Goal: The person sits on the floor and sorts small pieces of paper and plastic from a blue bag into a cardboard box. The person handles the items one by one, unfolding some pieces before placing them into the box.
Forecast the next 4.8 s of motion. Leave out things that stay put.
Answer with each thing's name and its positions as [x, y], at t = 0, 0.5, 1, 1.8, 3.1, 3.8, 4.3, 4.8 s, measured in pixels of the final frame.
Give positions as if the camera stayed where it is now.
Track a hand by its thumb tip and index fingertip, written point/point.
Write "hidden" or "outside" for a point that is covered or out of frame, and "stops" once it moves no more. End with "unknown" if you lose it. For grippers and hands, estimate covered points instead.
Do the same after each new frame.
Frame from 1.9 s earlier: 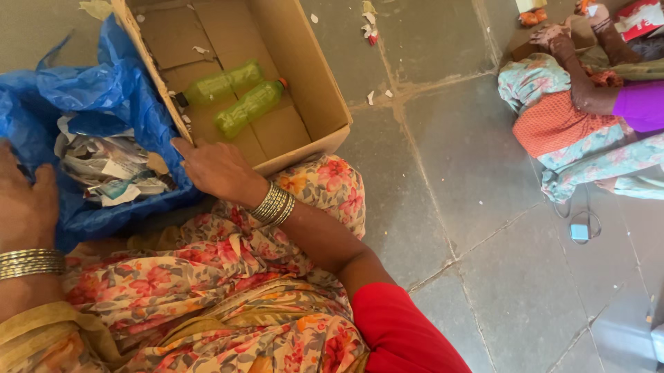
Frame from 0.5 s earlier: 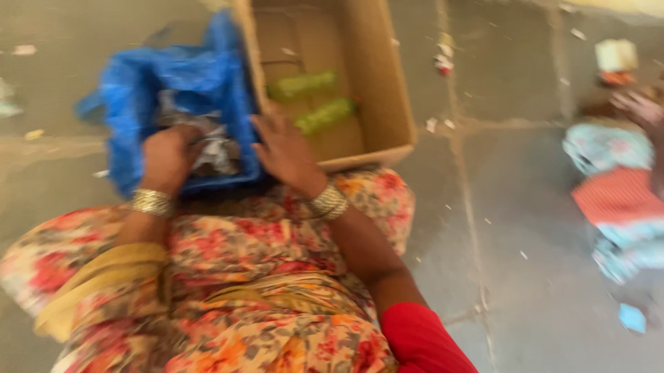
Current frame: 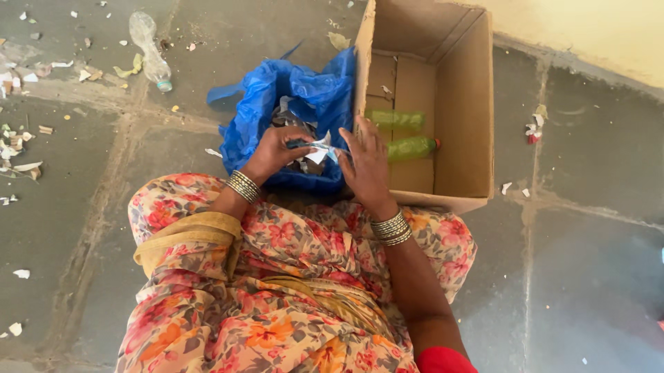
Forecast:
narrow light blue wrapper: [313, 146] [308, 140] [376, 151] [368, 169] stops
white paper slip with writing: [320, 153] [310, 146] [301, 132] [304, 130] [300, 131] [311, 134] [294, 129] [298, 128]
left hand: [312, 151]/[310, 140] [298, 145]/[298, 135] [296, 142]/[291, 113] [296, 136]/[291, 110] [290, 134]/[286, 115] [299, 136]/[295, 119] [289, 133]/[284, 116] [286, 131]/[283, 115]
right hand: [337, 152]/[343, 130] [340, 147]/[340, 143] [415, 157]/[412, 141] [396, 137]/[388, 122] [370, 148]/[378, 102] [395, 334]/[398, 315] [347, 323]/[354, 278] [613, 259]/[582, 238]

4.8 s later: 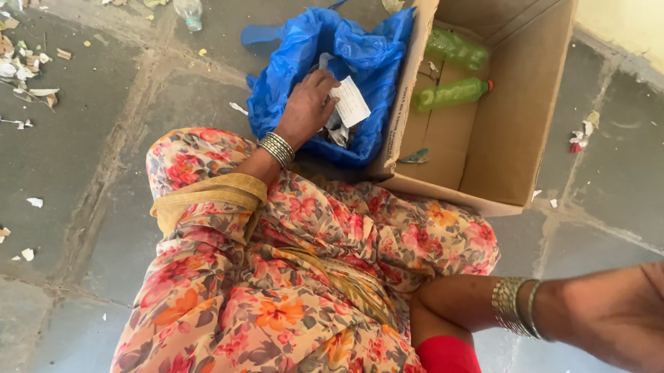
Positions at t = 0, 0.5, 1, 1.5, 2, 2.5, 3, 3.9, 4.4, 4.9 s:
white paper slip with writing: [350, 102] [347, 113] [377, 101] hidden hidden hidden [406, 174] stops
small white paper scrap: hidden hidden hidden hidden [355, 116] [369, 115] [436, 110] hidden hidden hidden
red and white wrapper: hidden hidden hidden hidden hidden hidden hidden [360, 113] [460, 100] [420, 158]
left hand: [337, 103]/[338, 84] [342, 116]/[349, 106] [346, 117]/[351, 97] [336, 136]/[352, 131] [357, 116]/[365, 123] [357, 121]/[365, 125] [352, 106]/[354, 104] [348, 103]/[352, 100] [353, 122]/[348, 106] [345, 109]/[349, 100]
right hand: outside [530, 140]/[532, 126] [398, 105]/[398, 98] [449, 131]/[456, 113] [373, 121]/[377, 101] [387, 112]/[388, 104] [452, 112]/[453, 100] [399, 118]/[406, 99] [458, 109]/[456, 102] [425, 106]/[428, 94]

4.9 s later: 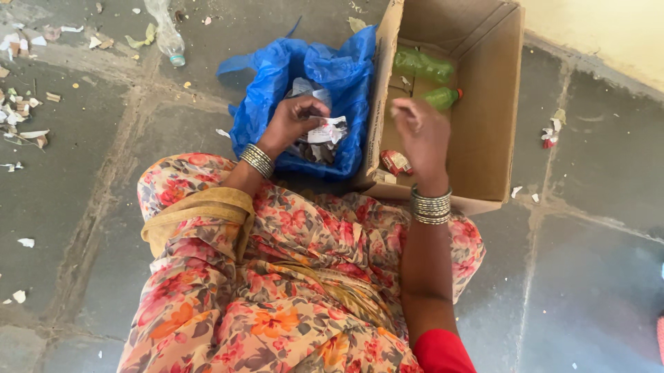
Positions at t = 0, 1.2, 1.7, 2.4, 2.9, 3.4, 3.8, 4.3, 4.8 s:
crumpled white and silver wrapper: [327, 131] [407, 120] [400, 128] [389, 140] stops
white paper piece: hidden hidden hidden hidden hidden [346, 128] [397, 165] hidden hidden
tiny white paper scrap: hidden hidden hidden hidden hidden hidden hidden [323, 130] [361, 117]
left hand: [322, 124]/[325, 115] [321, 118]/[321, 111] [323, 123]/[325, 113] [319, 120]/[324, 101] [321, 122]/[324, 107] [325, 123]/[329, 106] [315, 133]/[326, 113] [321, 120]/[325, 115] [322, 124]/[330, 111]
right hand: [392, 112]/[394, 102] [412, 116]/[408, 108] [355, 122]/[356, 106] [408, 121]/[410, 109] [356, 131]/[356, 114] [364, 124]/[360, 107] [421, 135]/[418, 122] [363, 128]/[361, 115] [366, 122]/[364, 115]

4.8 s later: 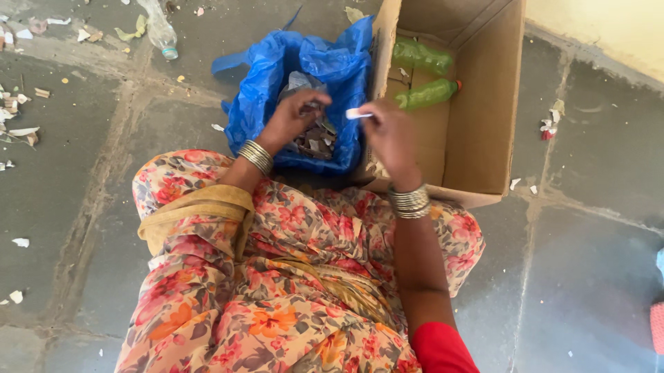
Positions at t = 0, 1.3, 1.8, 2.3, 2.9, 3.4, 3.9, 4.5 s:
crumpled white paper: hidden [363, 113] [405, 141] hidden hidden hidden hidden hidden
clear plastic scrap: hidden hidden [316, 138] [329, 129] [409, 116] hidden hidden hidden
rounded white paper scrap: hidden hidden hidden hidden [319, 131] [336, 121] [394, 137] hidden
left hand: [319, 120]/[328, 107] [329, 134]/[332, 131] [325, 121]/[326, 118] [322, 113]/[325, 113] [311, 126]/[318, 117] [322, 123]/[322, 120] [317, 159]/[326, 142] [316, 128]/[318, 125]
right hand: [365, 118]/[362, 110] [380, 113]/[380, 97] [428, 128]/[426, 124] [350, 132]/[359, 119] [429, 103]/[428, 98] [350, 120]/[355, 105] [410, 131]/[411, 120] [381, 120]/[380, 108]

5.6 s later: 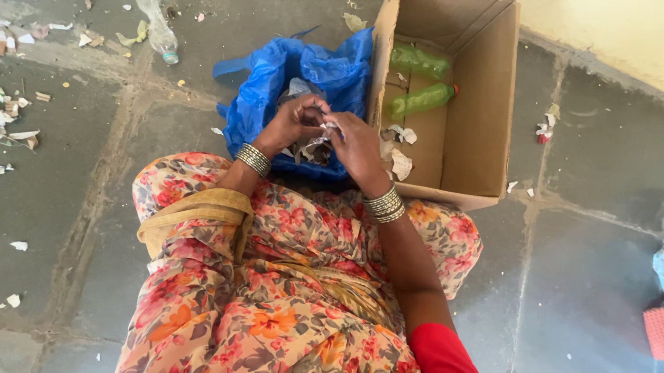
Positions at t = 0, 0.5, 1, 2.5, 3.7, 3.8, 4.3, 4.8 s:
twisted white paper scrap: [329, 125] [342, 124] [431, 111] hidden hidden hidden hidden hidden
torn white paper piece: hidden hidden hidden hidden [343, 120] [343, 120] [413, 141] hidden
oblong white paper slip: hidden hidden hidden hidden [334, 117] [333, 116] [347, 114] [357, 117]
left hand: [325, 132]/[328, 115] [326, 133]/[328, 123] [311, 127]/[319, 108] [300, 124]/[300, 120] [325, 125]/[324, 125] [324, 124]/[324, 124] [324, 122]/[323, 122] [323, 127]/[326, 124]
right hand: [326, 129]/[326, 113] [354, 119]/[353, 108] [450, 110]/[452, 102] [436, 129]/[438, 116] [357, 122]/[359, 109] [357, 121]/[359, 113] [426, 122]/[420, 117] [380, 114]/[380, 102]

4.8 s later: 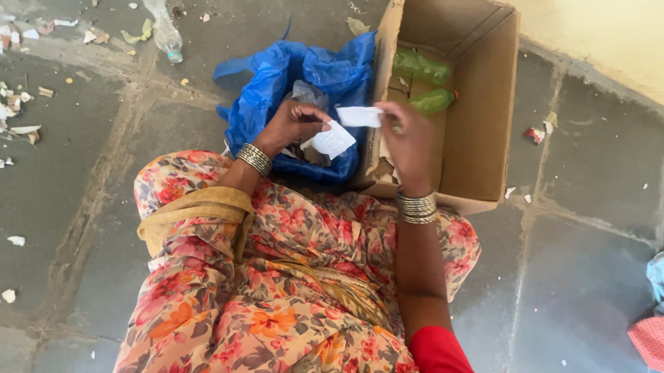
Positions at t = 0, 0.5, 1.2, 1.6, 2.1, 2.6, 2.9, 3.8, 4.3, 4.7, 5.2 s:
lined white paper piece: [333, 140] [335, 133] hidden hidden [408, 170] stops
small clear plastic pouch: hidden hidden [338, 130] [368, 119] hidden hidden hidden hidden hidden hidden hidden
small blue and white wrapper: hidden hidden hidden hidden hidden [329, 152] [327, 118] [328, 126] [406, 122] hidden hidden
left hand: [325, 127]/[328, 124] [326, 122]/[323, 120] [326, 121]/[325, 120] [327, 120]/[325, 115] [320, 135]/[319, 131] [318, 152]/[324, 142] [324, 130]/[326, 126] [329, 136]/[334, 130] [328, 134]/[333, 129] stops
right hand: [382, 115]/[382, 103] [363, 125]/[367, 113] [401, 120]/[403, 114] [380, 116]/[382, 111] [405, 123]/[409, 113] [353, 136]/[353, 124] [342, 130]/[346, 108] [359, 131]/[364, 121] [413, 120]/[412, 119] [347, 133]/[347, 118] [413, 122]/[412, 118]

